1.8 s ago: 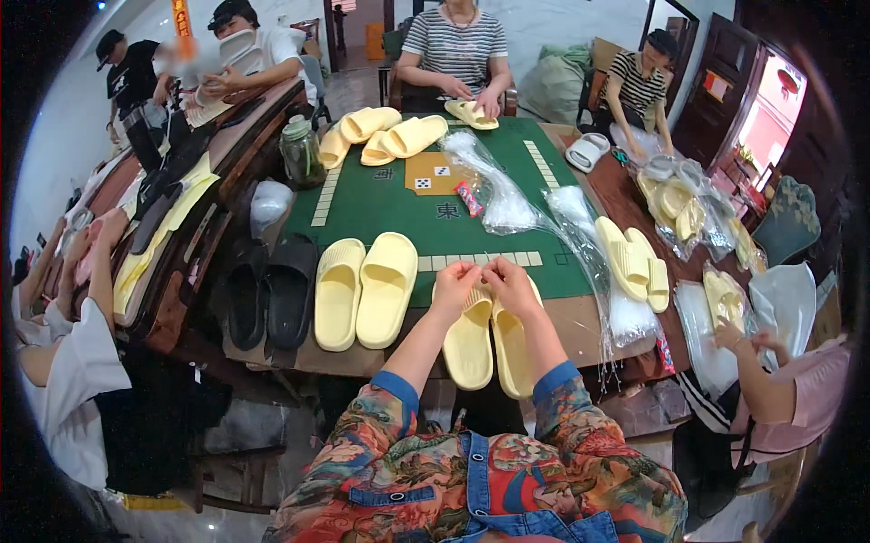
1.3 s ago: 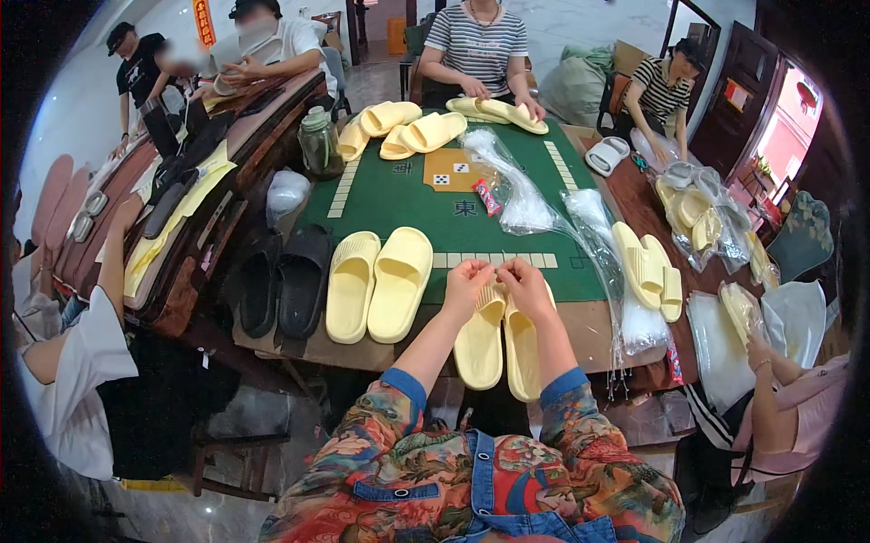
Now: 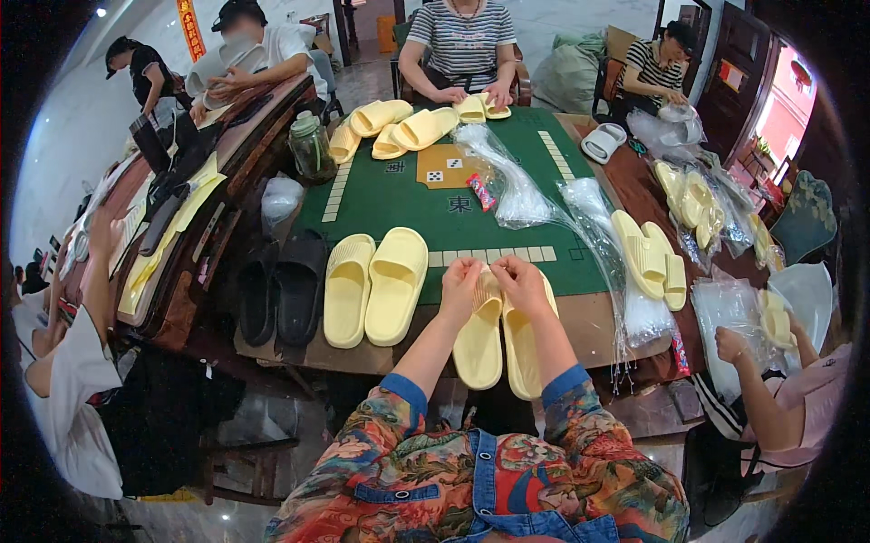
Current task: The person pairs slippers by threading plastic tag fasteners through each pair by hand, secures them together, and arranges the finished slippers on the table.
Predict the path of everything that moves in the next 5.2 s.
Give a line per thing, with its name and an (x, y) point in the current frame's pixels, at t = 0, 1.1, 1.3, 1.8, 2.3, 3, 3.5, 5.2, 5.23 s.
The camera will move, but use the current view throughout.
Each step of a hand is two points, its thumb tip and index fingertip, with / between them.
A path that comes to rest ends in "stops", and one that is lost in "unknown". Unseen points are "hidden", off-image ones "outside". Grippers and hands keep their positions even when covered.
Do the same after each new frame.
yellow slipper: (478, 334) (478, 334) (478, 334) (469, 312) (472, 312) (300, 276) (247, 276) stops
yellow slipper: (525, 337) (525, 337) (525, 337) (523, 334) (526, 330) (367, 302) (287, 283) (287, 290) (287, 290)
yellow slipper: (638, 254) (638, 254) (638, 254) (638, 254) (638, 254) (638, 254) (638, 254) (665, 247) (663, 237)
yellow slipper: (667, 265) (667, 265) (667, 265) (667, 265) (667, 265) (667, 265) (667, 265) (698, 225) (695, 214)
left hand: (480, 263)/(481, 264) (483, 267)/(484, 271) (485, 268)/(482, 266) (516, 317)/(494, 294) (508, 315)/(493, 299) (333, 303)/(326, 285) (268, 271)/(252, 265) (480, 337)/(477, 327) (481, 338)/(478, 329)
right hand: (495, 268)/(496, 270) (496, 272)/(499, 268) (498, 265)/(500, 264) (500, 263)/(502, 263) (532, 262)/(533, 258) (549, 273)/(552, 276) (547, 273)/(551, 275) (664, 256)/(692, 237) (667, 247)/(693, 231)

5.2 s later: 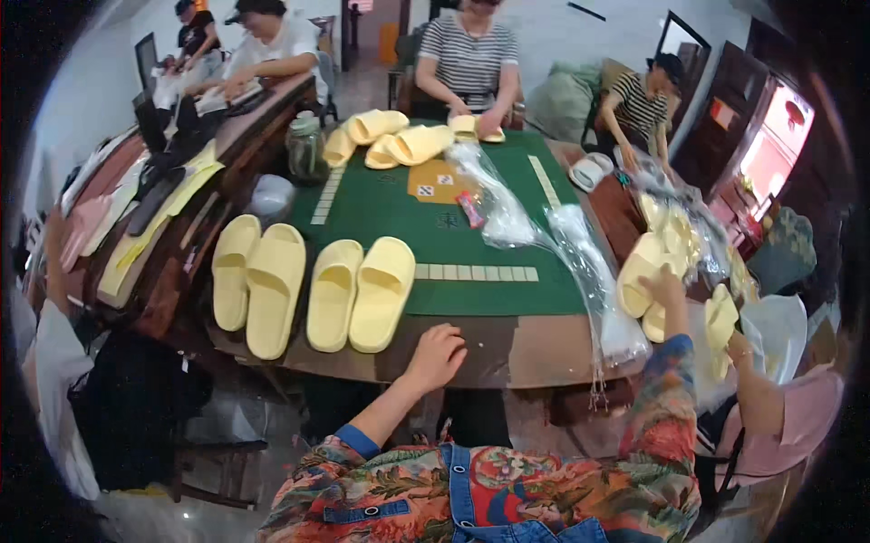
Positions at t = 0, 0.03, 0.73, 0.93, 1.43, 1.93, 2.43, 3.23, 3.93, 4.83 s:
yellow slipper: (642, 271) (640, 262) (463, 334) (460, 343) (453, 340) (444, 341) stops
yellow slipper: (674, 251) (672, 241) (506, 302) (495, 323) stops
clear plastic tag fastener: hidden hidden hidden hidden hidden hidden (448, 304) (442, 297) (452, 258) (462, 266)
left hand: (460, 348)/(458, 339) (461, 350)/(459, 341) (435, 307)/(428, 292) (437, 314)/(417, 292) (438, 345)/(431, 312) (419, 306)/(420, 290) (421, 273)/(419, 272) (436, 274)/(436, 270) (443, 258)/(442, 253) (459, 273)/(459, 277)
right hand: (640, 279)/(668, 263) (644, 271)/(670, 257) (527, 307)/(508, 318) (504, 319)/(496, 319) (531, 319)/(540, 308) (508, 325)/(512, 315) (472, 340)/(479, 338) (455, 320)/(461, 317) (456, 263)/(455, 265) (467, 259)/(466, 261)

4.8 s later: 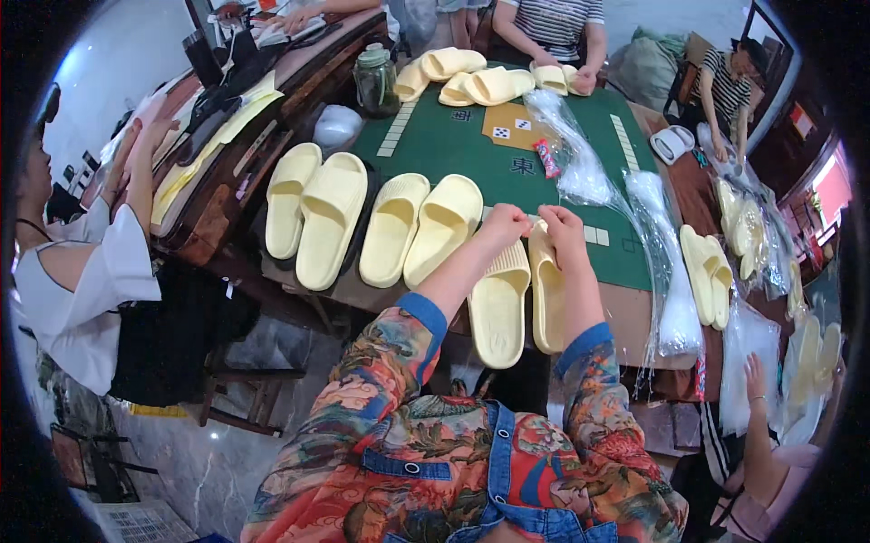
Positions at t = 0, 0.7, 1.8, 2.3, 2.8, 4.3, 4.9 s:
yellow slipper: (499, 296) (499, 296) (499, 296) (499, 296) (499, 296) (501, 277) (385, 209)
yellow slipper: (549, 288) (549, 288) (549, 288) (549, 288) (549, 288) (556, 294) (442, 235)
clear plastic tag fastener: (534, 217) (528, 216) (530, 218) (528, 219) (527, 217) hidden (448, 163)
left hand: (531, 224)/(530, 228) (522, 220)/(523, 221) (524, 225)/(525, 225) (524, 226)/(525, 226) (522, 224)/(524, 223) (542, 271)/(527, 265) (411, 209)/(399, 206)
right hand: (542, 210)/(539, 213) (530, 218)/(529, 220) (535, 215)/(533, 216) (531, 217)/(531, 220) (529, 217)/(529, 220) (606, 249)/(597, 253) (602, 252)/(594, 255)

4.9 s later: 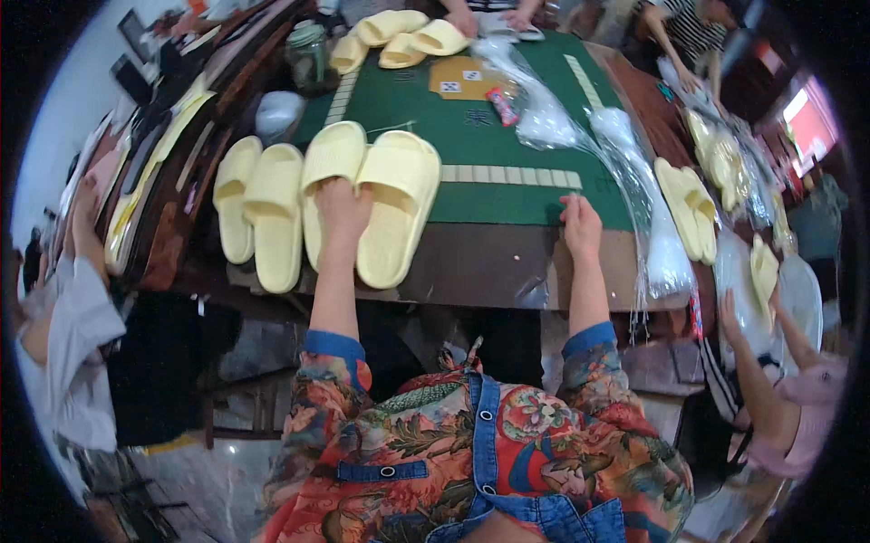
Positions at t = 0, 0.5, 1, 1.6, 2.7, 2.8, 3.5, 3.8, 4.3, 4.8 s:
yellow slipper: (677, 208) (677, 208) (677, 208) (660, 190) (503, 231) stops
yellow slipper: (700, 213) (700, 213) (700, 213) (686, 186) (546, 209) stops
clear plastic tag fastener: hidden (560, 181) (534, 257) (506, 244) hidden hidden hidden hidden hidden hidden
left hand: (360, 184)/(347, 183) (353, 224)/(323, 202) (512, 272)/(521, 276) (469, 262)/(471, 259) (432, 345)/(434, 344) (436, 349)/(437, 347) (445, 379)/(447, 370) (468, 402)/(469, 398) (409, 351)/(412, 351) (457, 303)/(456, 295)
right hand: (571, 194)/(563, 199) (563, 193)/(554, 200) (556, 213)/(526, 220) (674, 196)/(680, 188) (465, 297)/(468, 284) (437, 321)/(441, 308) (330, 345)/(332, 321) (367, 327)/(366, 308) (270, 327)/(280, 305) (464, 282)/(464, 291)

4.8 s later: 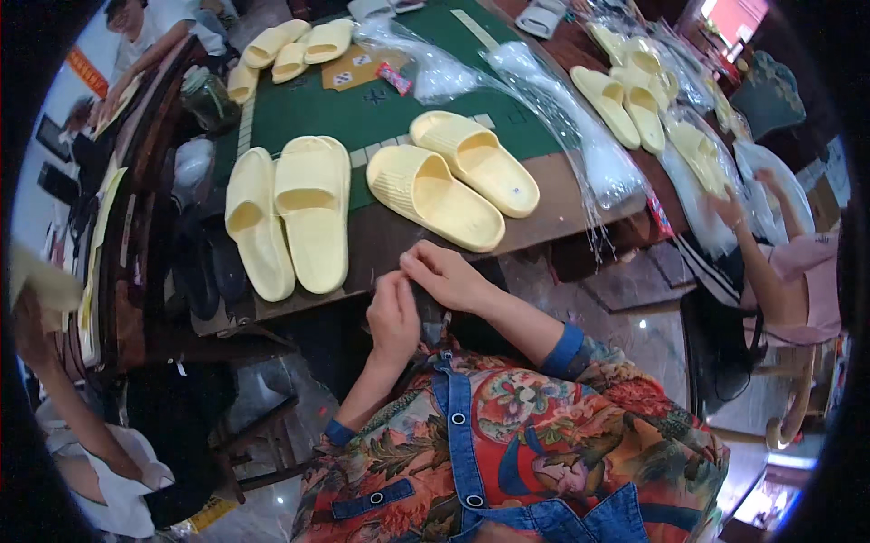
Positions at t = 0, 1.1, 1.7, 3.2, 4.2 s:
yellow slipper: (434, 197) (423, 200) (410, 222) (402, 221) (187, 291)
yellow slipper: (474, 162) (479, 177) (471, 202) (460, 203) (244, 278)
clear plastic tag fastener: hidden hidden (451, 117) (418, 141) hidden
left hand: (405, 281)/(403, 273) (419, 316)/(418, 308) (446, 186)/(433, 167) (416, 154)/(409, 154) (231, 291)/(207, 267)
right hand: (405, 258)/(411, 268) (449, 180)/(468, 188) (455, 131)/(469, 128) (427, 150)/(429, 138) (505, 128)/(499, 130)

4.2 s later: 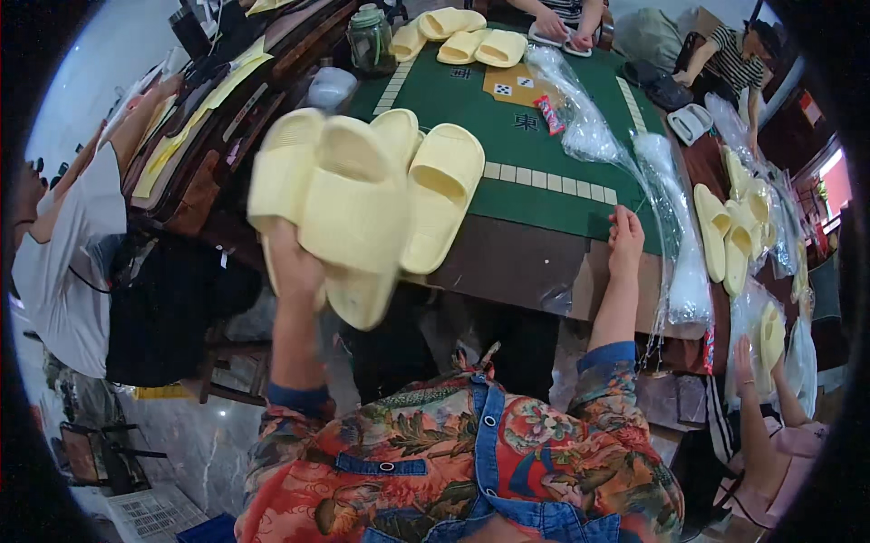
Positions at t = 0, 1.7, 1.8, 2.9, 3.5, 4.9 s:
yellow slipper: (287, 197) (450, 190) stops
yellow slipper: (353, 217) (420, 193) stops
yellow slipper: (711, 229) (711, 229) (711, 229) (711, 229) (711, 229) (703, 205)
clear plastic tag fastener: hidden (602, 186) (609, 190) (508, 283) (491, 289) (495, 281)
left hand: (327, 221)/(315, 187) (377, 249)/(352, 225) (381, 255)/(360, 231) (506, 217)/(524, 230) (486, 222)/(502, 236) (502, 225)/(512, 241)
right hand: (621, 208)/(615, 207) (600, 206)/(602, 209) (601, 204)/(604, 208) (525, 503)/(534, 477) (491, 479)/(516, 473) (733, 233)/(745, 222)

